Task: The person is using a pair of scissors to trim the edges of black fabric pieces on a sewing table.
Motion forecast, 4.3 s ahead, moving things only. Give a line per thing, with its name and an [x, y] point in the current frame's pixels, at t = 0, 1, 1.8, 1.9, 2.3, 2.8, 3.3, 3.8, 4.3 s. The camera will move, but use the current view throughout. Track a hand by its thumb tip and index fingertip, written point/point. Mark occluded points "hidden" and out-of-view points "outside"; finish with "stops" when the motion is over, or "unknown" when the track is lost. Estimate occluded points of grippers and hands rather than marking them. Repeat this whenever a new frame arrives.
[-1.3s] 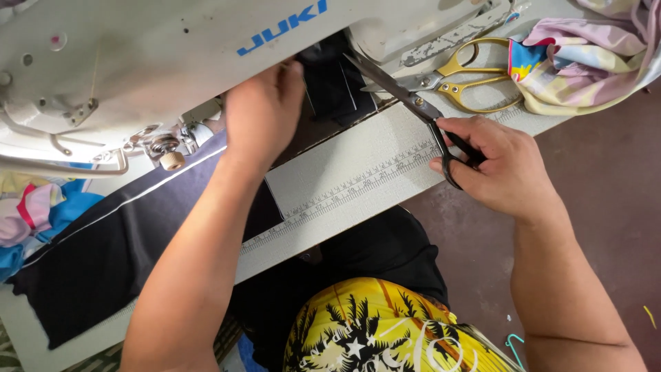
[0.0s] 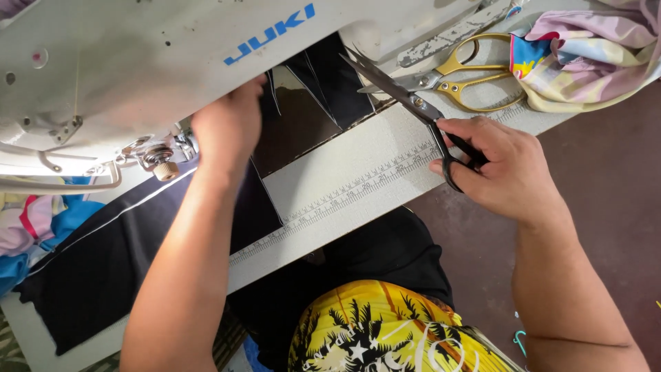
black-handled scissors: [422, 106] [424, 108] [421, 105] [420, 105] [425, 106] [414, 118] [376, 177] [380, 192] [382, 201]
bunch of small black fabric pieces: [318, 77] [297, 81] [269, 90] [273, 91] [338, 64] [324, 94] stops
long black fabric panel with white line: [126, 250] [126, 250] [126, 250] [126, 250] [126, 250] [131, 255] [158, 249] stops
left hand: [244, 86]/[251, 86] [215, 116]/[222, 88] [241, 101]/[239, 84] [246, 96]/[217, 75] [350, 96]/[319, 59] [206, 235]/[186, 195] [245, 232]/[227, 185] [246, 223]/[226, 177] [241, 225]/[222, 178]
right hand: [437, 163]/[442, 125] [440, 161]/[444, 127] [438, 164]/[442, 125] [438, 163]/[442, 125] [442, 162]/[448, 121] [424, 169]/[431, 132] [400, 230]/[400, 193] [403, 245]/[403, 210] [406, 253]/[405, 218]

